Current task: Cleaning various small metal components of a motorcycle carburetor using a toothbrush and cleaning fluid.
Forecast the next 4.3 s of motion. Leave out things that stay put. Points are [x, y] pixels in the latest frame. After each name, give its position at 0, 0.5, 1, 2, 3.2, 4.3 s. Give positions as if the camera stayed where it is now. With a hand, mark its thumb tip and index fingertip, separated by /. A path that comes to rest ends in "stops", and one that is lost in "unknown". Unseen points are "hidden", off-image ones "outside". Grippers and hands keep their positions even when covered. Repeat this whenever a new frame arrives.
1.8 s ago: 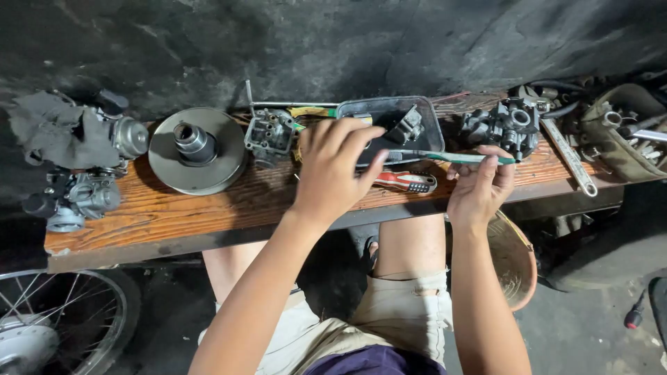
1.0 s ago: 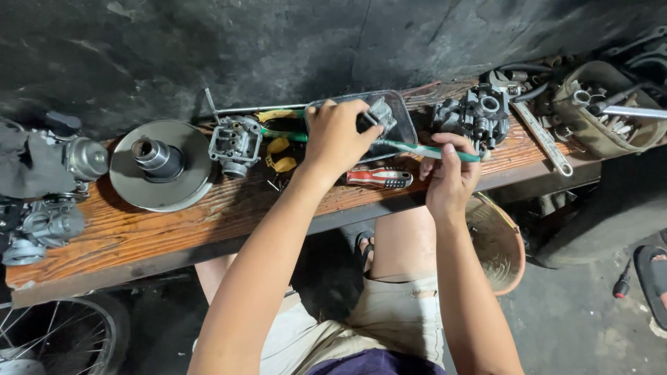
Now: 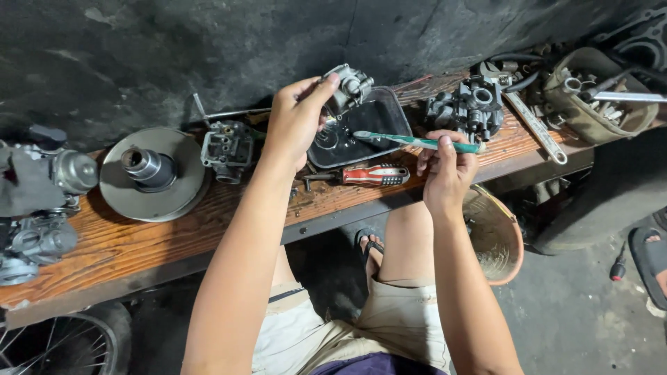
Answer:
green and white toothbrush: [417, 142] [413, 142] [409, 142] [400, 136] [388, 140] [421, 136]
gray metal carburetor float bowl: [349, 89] [333, 89] [342, 100] [347, 111] [339, 107] [331, 103]
left hand: [339, 77]/[337, 81] [317, 83]/[325, 83] [339, 100]/[337, 91] [364, 135]/[347, 91] [359, 124]/[342, 109] [349, 116]/[331, 84]
right hand: [448, 137]/[431, 136] [445, 137]/[429, 137] [437, 136]/[424, 137] [426, 140]/[432, 147] [397, 144]/[408, 157] [443, 130]/[440, 136]

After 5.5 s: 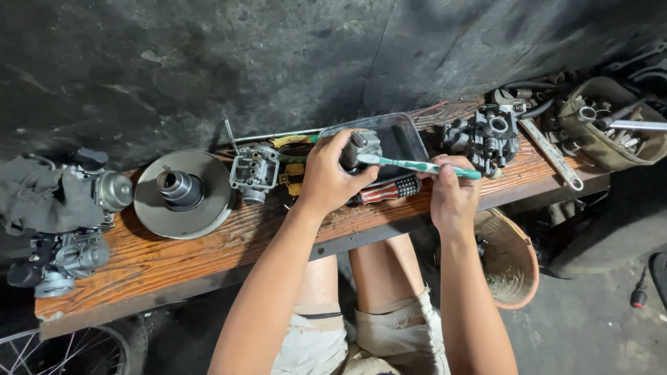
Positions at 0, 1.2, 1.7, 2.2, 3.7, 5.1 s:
gray metal carburetor float bowl: [362, 148] [357, 151] [357, 151] [360, 150] [352, 137] [372, 152]
left hand: [381, 169]/[366, 136] [376, 161]/[359, 151] [376, 164]/[362, 151] [376, 165]/[365, 142] [372, 148]/[351, 119] [382, 173]/[374, 136]
right hand: [443, 164]/[437, 162] [448, 166]/[441, 161] [424, 173]/[423, 170] [433, 170]/[428, 168] [448, 154]/[444, 164] [441, 168]/[436, 166]

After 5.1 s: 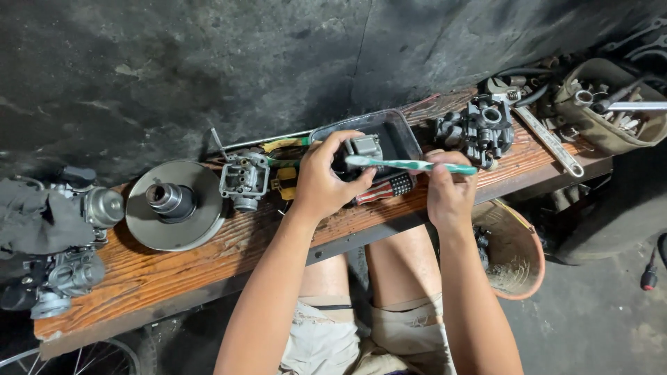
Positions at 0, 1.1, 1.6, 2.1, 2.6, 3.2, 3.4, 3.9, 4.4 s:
green and white toothbrush: [411, 165] [415, 155] [409, 161] [402, 157] [430, 147] [427, 163] [433, 151] [405, 163] [402, 161]
gray metal carburetor float bowl: [362, 151] [353, 152] [349, 150] [349, 149] [349, 145] [341, 143] [346, 143] [351, 147] [349, 142]
left hand: [373, 172]/[362, 135] [372, 164]/[346, 140] [370, 160]/[341, 138] [371, 159]/[341, 140] [364, 156]/[337, 133] [357, 154]/[333, 125] [363, 156]/[338, 130] [370, 161]/[343, 142] [364, 151]/[335, 140]
right hand: [433, 164]/[429, 161] [434, 163]/[433, 156] [428, 168]/[430, 172] [415, 165]/[423, 168] [448, 160]/[450, 161] [455, 154]/[454, 162] [466, 158]/[460, 163] [426, 170]/[428, 174] [425, 169]/[427, 171]

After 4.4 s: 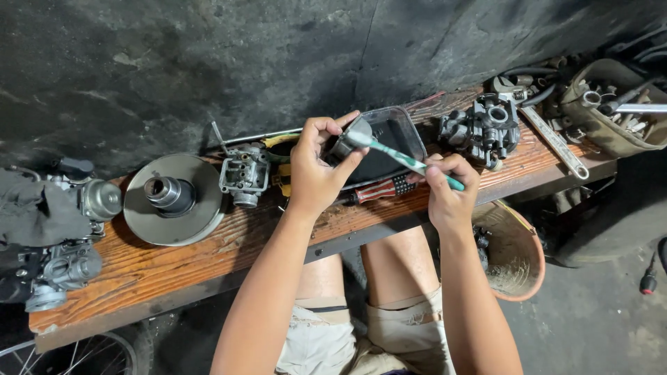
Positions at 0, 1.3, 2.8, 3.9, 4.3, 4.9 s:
green and white toothbrush: [405, 159] [414, 149] [410, 159] [432, 153] [419, 168] [437, 155]
left hand: [368, 148]/[338, 137] [369, 148]/[339, 139] [368, 152]/[341, 141] [365, 139]/[348, 120] [363, 139]/[351, 115] [369, 148]/[347, 107]
right hand: [429, 167]/[431, 170] [436, 158]/[434, 164] [429, 167]/[431, 169] [455, 159]/[456, 160] [438, 151]/[432, 160] [474, 154]/[465, 159]

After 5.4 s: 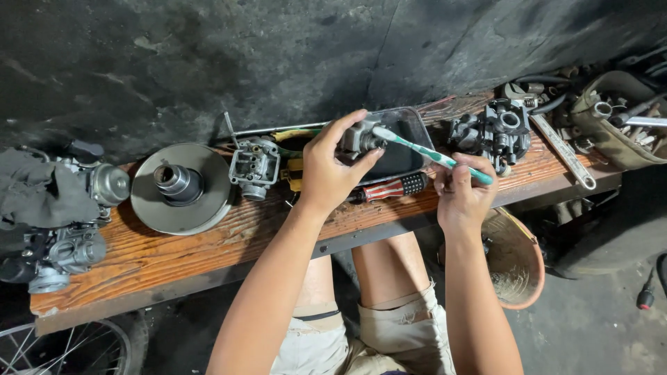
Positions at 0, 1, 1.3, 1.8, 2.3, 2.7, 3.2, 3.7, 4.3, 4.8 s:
green and white toothbrush: [432, 154] [425, 155] [426, 161] [426, 163] [428, 160] [430, 160] [432, 161] [452, 164] [441, 165] [432, 159]
left hand: [384, 151]/[366, 110] [385, 149]/[369, 111] [381, 148]/[368, 110] [380, 149]/[369, 112] [379, 148]/[366, 112] [384, 153]/[368, 116] [382, 151]/[366, 117] [380, 144]/[357, 118] [378, 148]/[350, 128] [383, 150]/[363, 105]
right hand: [465, 164]/[459, 160] [451, 164]/[448, 161] [457, 163]/[452, 164] [456, 164]/[451, 167] [460, 162]/[454, 164] [459, 164]/[454, 167] [463, 163]/[456, 167] [492, 163]/[477, 168] [471, 155]/[463, 166] [456, 168]/[460, 175]

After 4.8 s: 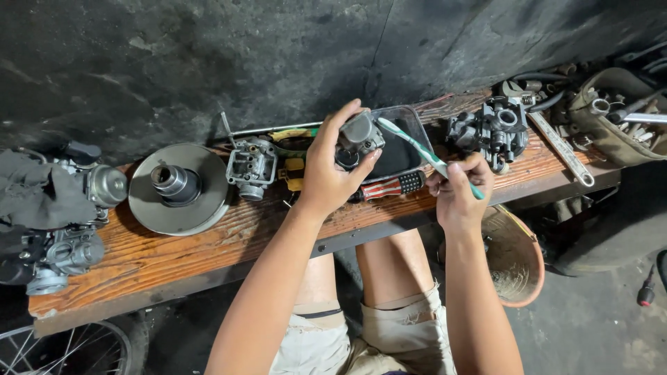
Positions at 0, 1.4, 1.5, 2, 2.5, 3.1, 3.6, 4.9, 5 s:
green and white toothbrush: [429, 157] [429, 160] [429, 160] [423, 160] [412, 162] [414, 160] [414, 157] [422, 150] [422, 150]
left hand: [380, 148]/[359, 104] [383, 148]/[346, 113] [383, 148]/[344, 113] [380, 146]/[337, 116] [373, 141]/[336, 118] [372, 143]/[338, 118] [378, 155]/[348, 126] stops
right hand: [453, 166]/[457, 173] [457, 169]/[456, 171] [455, 170]/[455, 172] [449, 170]/[449, 171] [434, 172]/[437, 175] [436, 170]/[439, 173] [430, 169]/[434, 168] [442, 161]/[443, 163] [440, 163]/[443, 166]

